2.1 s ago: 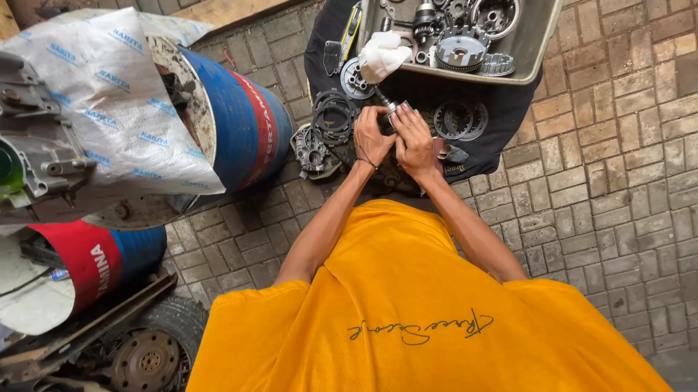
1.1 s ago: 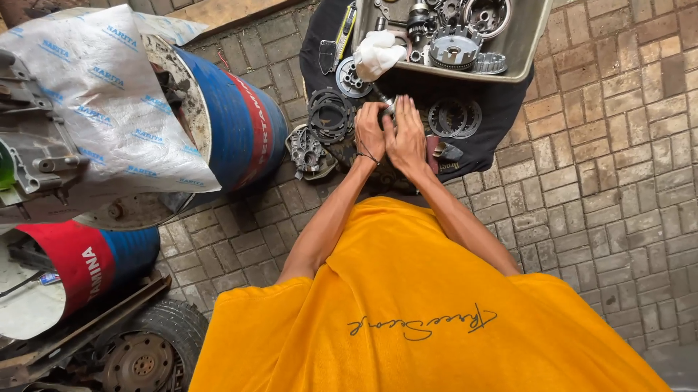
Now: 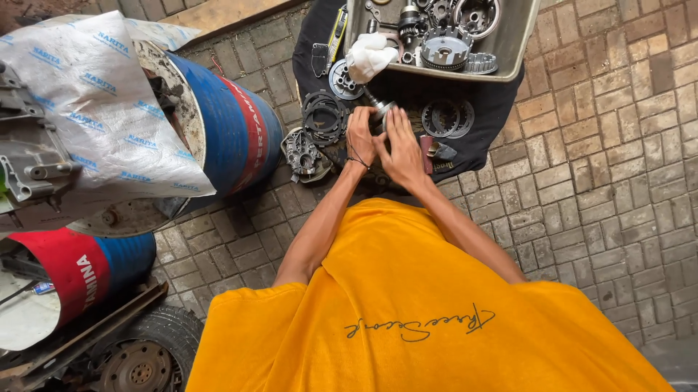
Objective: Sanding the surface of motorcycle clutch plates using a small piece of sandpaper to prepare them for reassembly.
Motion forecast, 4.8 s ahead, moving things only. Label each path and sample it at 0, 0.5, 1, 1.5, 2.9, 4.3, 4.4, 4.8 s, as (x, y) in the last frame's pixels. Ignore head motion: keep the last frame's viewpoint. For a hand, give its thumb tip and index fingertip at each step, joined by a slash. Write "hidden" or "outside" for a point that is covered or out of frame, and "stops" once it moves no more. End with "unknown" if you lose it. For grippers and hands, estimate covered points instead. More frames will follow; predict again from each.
steel crankshaft: (382, 114) (383, 113) (382, 112) (384, 106) (388, 101) (379, 107) (379, 109) (373, 113)
left hand: (387, 134)/(377, 112) (385, 135)/(375, 114) (384, 126)/(377, 112) (386, 118)/(384, 99) (385, 123)/(379, 95) (379, 123)/(375, 108) (381, 126)/(373, 110) (376, 135)/(367, 116)
right hand: (373, 138)/(387, 111) (375, 146)/(387, 117) (375, 123)/(392, 98) (377, 113)/(392, 88) (385, 122)/(396, 93) (372, 121)/(388, 88) (375, 113)/(394, 85) (376, 107)/(387, 86)

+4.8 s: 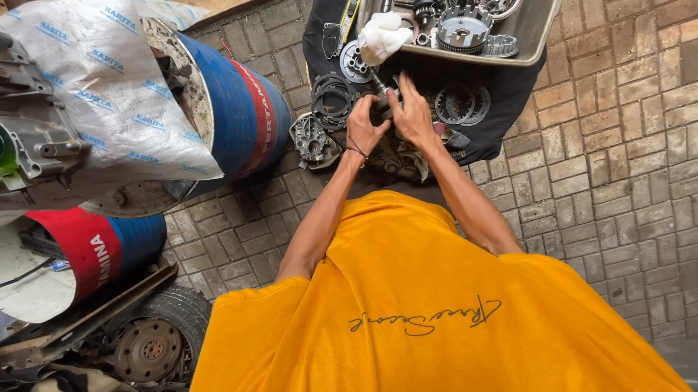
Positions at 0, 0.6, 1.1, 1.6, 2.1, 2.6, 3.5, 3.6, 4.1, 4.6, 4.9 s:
steel crankshaft: (386, 100) (382, 99) (388, 94) (390, 98) (388, 101) (392, 103) (407, 84) stops
toothed steel clutch plate ring: (456, 103) (456, 103) (456, 103) (456, 103) (456, 103) (456, 103) (456, 103) (456, 103) (452, 101) (444, 124) (439, 117)
dark gray sandpaper piece: (458, 139) (458, 139) (458, 139) (458, 139) (458, 139) (458, 139) (478, 134) (485, 134) (501, 128) (488, 114) (481, 114)
left hand: (388, 123)/(379, 103) (381, 130)/(373, 109) (382, 131)/(374, 112) (382, 128)/(374, 112) (376, 124)/(374, 111) (383, 126)/(372, 109) (436, 113)/(439, 110) (426, 112)/(440, 104) (425, 102)/(429, 97) (412, 115)/(409, 109) (401, 102)/(411, 89)
right hand: (389, 95)/(401, 73) (370, 134)/(385, 95) (375, 110)/(397, 78) (375, 102)/(397, 76) (372, 125)/(396, 88) (396, 127)/(397, 105) (471, 132)/(477, 134) (476, 130)/(484, 131) (496, 122)/(498, 122) (482, 114)/(481, 113) (469, 121)/(471, 119)

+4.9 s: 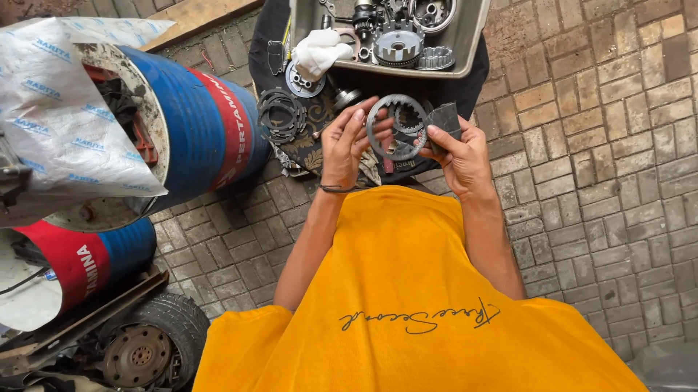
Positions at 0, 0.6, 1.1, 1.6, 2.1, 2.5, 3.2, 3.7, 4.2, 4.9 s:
toothed steel clutch plate ring: (397, 127) (357, 129) (350, 142) (329, 164) (325, 173) (309, 184) (298, 193) (301, 192) (291, 209) (286, 205)
dark gray sandpaper piece: (443, 123) (453, 136) (377, 168) (383, 174) (379, 176) (374, 171) (377, 159) (387, 150) (386, 153) (382, 158)
left hand: (361, 112)/(373, 99) (303, 108)/(357, 75) (318, 110)/(345, 91) (304, 130)/(335, 105) (304, 137)/(335, 112) (298, 143)/(328, 114) (296, 147)/(329, 115) (294, 133)/(328, 110) (295, 140)/(331, 124) (300, 135)/(338, 129)
right hand: (433, 129)/(436, 127) (439, 141)/(443, 125) (386, 180)/(371, 174) (391, 192)/(371, 188) (386, 202)/(368, 195) (379, 195)/(366, 183) (390, 185)/(368, 175) (394, 173)/(376, 167) (399, 177)/(380, 170) (395, 187)/(371, 177)

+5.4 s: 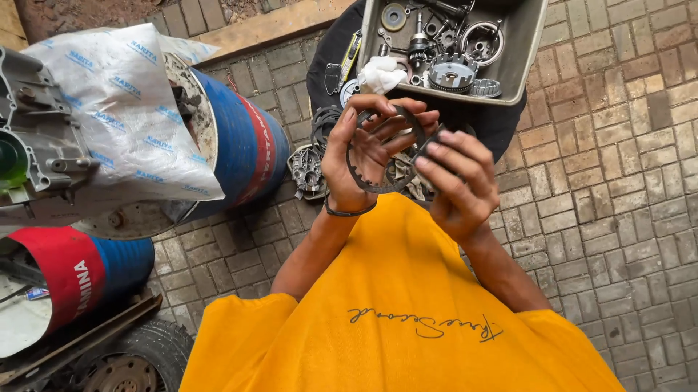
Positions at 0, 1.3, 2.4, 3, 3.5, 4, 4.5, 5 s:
toothed steel clutch plate ring: (386, 148) (401, 139) (397, 129) (392, 121) (392, 120) (380, 116) (385, 122) (391, 120)
dark gray sandpaper piece: (429, 142) (453, 125) (430, 136) (437, 121) (434, 128) (442, 138) (429, 155) (444, 146)
left hand: (348, 112)/(386, 110) (371, 102)/(403, 106) (362, 96)/(397, 92) (357, 82)/(391, 82) (353, 77)/(387, 78) (337, 84)/(368, 81) (345, 93)/(381, 91) (354, 86)/(388, 89)
right hand: (440, 173)/(412, 161) (459, 152)/(434, 141) (431, 170)/(413, 157) (442, 157)/(420, 144) (429, 172)/(409, 156) (459, 130)/(452, 124) (415, 150)/(419, 159) (432, 140)/(435, 151)

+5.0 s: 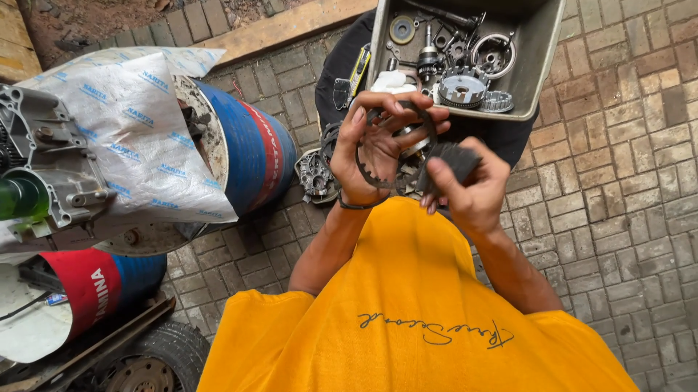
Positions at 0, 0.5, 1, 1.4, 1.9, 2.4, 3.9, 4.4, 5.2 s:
toothed steel clutch plate ring: (396, 144) (392, 138) (388, 134) (393, 133) (386, 111) (388, 120) (392, 124) stops
dark gray sandpaper piece: (450, 166) (449, 159) (465, 133) (448, 152) (430, 153) (426, 153) (423, 159) (423, 163) (442, 140)
left hand: (357, 110)/(392, 112) (351, 105)/(386, 105) (348, 98)/(382, 100) (353, 90)/(403, 83) (362, 106)/(378, 65) (345, 94)/(388, 76) (346, 88)/(397, 91) stops
right hand: (438, 160)/(440, 171) (436, 153)/(439, 166) (456, 119)/(459, 129) (438, 145)/(436, 151) (422, 141)/(419, 145) (412, 158)/(419, 147) (409, 159)/(414, 178) (406, 162)/(410, 183) (426, 138)/(427, 165)

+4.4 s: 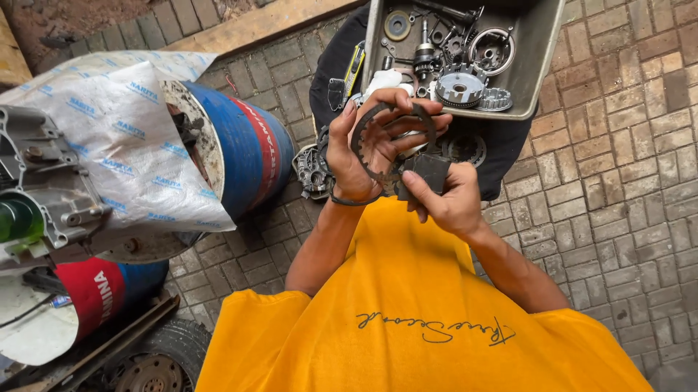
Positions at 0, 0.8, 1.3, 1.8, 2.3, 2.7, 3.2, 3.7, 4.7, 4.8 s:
dark gray sandpaper piece: (424, 175) (444, 152) (445, 150) (447, 146) (428, 165) (447, 156) (446, 157) (458, 157) (464, 134) (451, 154)
left hand: (347, 103)/(402, 105) (349, 103)/(398, 105) (344, 105)/(393, 106) (345, 101)/(411, 77) (349, 95)/(394, 96) (346, 112)/(389, 103) (351, 112)/(399, 106) (353, 120)/(399, 108) (349, 122)/(391, 105) (344, 120)/(387, 105)
right hand: (407, 175)/(411, 196) (427, 150)/(428, 177) (431, 148)/(432, 177) (435, 153)/(436, 150) (409, 165)/(408, 181) (434, 150)/(425, 168) (435, 152)/(429, 170) (447, 149)/(432, 170) (449, 126)/(432, 151) (430, 146)/(420, 173)

